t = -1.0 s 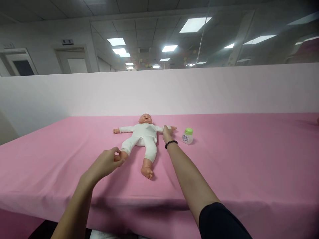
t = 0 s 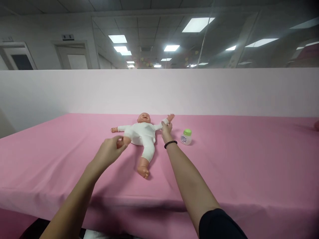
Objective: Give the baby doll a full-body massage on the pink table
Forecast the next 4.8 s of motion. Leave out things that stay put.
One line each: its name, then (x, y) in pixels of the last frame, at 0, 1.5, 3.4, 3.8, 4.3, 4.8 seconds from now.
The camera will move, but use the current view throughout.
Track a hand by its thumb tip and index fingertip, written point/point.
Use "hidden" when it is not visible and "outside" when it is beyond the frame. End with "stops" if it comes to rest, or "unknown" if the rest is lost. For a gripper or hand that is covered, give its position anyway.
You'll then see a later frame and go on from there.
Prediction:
right hand: (162, 122)/(164, 120) (166, 123)/(169, 120) (151, 167)/(155, 165) (148, 140)/(145, 133) (164, 168)/(160, 168) (157, 140)/(152, 141)

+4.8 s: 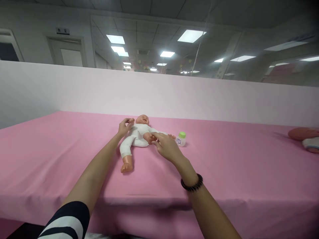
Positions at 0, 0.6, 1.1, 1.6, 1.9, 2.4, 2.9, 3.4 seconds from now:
left hand: (132, 123)/(132, 121) (136, 128)/(138, 124) (117, 124)/(116, 124) (129, 121)/(129, 119) (119, 121)/(118, 121) (130, 124)/(131, 122) (129, 123)/(129, 121) (123, 121)/(123, 121)
right hand: (156, 142)/(151, 142) (153, 135)/(146, 132) (168, 159)/(159, 157) (153, 139)/(148, 137) (165, 163)/(158, 163) (153, 138)/(148, 137) (157, 144)/(151, 143) (164, 162)/(157, 161)

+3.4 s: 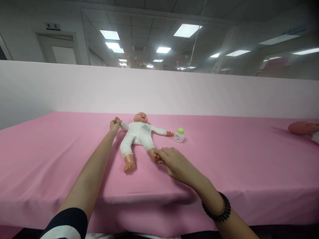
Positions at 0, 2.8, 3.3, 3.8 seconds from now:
baby doll with white cloth body: (139, 133) (144, 132) (161, 119) (158, 135)
left hand: (121, 120)/(120, 120) (147, 144)/(141, 117) (161, 140)/(163, 125) (153, 136)/(164, 135)

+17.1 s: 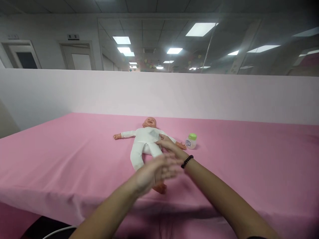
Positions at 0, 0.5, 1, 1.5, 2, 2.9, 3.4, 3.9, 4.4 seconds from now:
left hand: (170, 157)/(178, 155) (146, 114)/(142, 112) (148, 119)/(147, 116) (147, 119)/(146, 116) (147, 118)/(147, 116) (147, 118)/(147, 116) (147, 118)/(146, 116) (147, 123)/(145, 116) (147, 124)/(144, 116)

